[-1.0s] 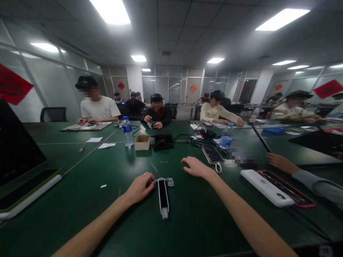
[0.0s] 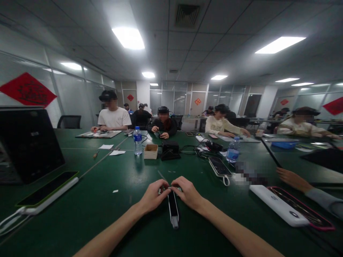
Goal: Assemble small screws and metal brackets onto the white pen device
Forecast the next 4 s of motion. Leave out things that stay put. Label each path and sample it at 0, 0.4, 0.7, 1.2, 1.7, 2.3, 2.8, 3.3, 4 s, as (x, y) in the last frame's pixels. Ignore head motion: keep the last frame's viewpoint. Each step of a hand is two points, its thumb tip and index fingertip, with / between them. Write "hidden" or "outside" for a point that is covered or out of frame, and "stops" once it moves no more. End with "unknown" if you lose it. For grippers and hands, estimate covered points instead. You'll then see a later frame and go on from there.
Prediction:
left hand: (170, 189)/(169, 189) (172, 192)/(172, 192) (166, 188)/(166, 189) (163, 192)/(162, 193) (163, 191)/(163, 192) (163, 191)/(163, 190) (163, 188)/(163, 192) (164, 191)/(164, 191) (162, 192)/(164, 190)
right hand: (172, 188)/(171, 188) (171, 193)/(170, 194) (174, 190)/(172, 187) (179, 192)/(178, 190) stops

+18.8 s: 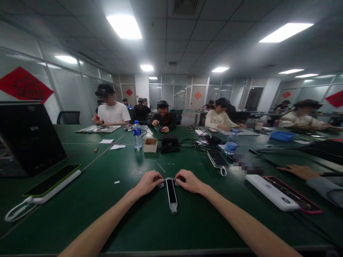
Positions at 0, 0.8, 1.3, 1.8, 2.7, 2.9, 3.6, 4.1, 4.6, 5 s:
white pen device with black face and metal brackets: (171, 194) (171, 195) (171, 195) (171, 195) (171, 194) (171, 195) (172, 195) (172, 195) (176, 176) (194, 155)
right hand: (176, 181)/(176, 181) (176, 181)/(176, 181) (176, 181)/(175, 181) (176, 181)/(175, 182) (176, 181)/(175, 181) (176, 181)/(176, 181) (176, 181)/(176, 182) (175, 179)/(174, 173) (178, 182)/(179, 178) (194, 155)/(195, 151)

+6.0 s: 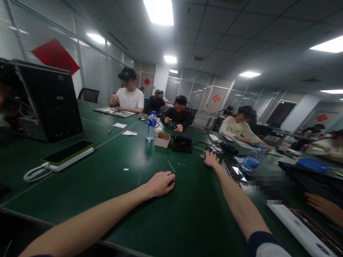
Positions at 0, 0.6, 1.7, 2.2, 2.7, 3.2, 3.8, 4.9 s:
right hand: (207, 159)/(204, 153) (207, 159)/(203, 154) (206, 159)/(203, 154) (206, 159)/(204, 153) (205, 160)/(204, 153) (205, 157)/(214, 156) stops

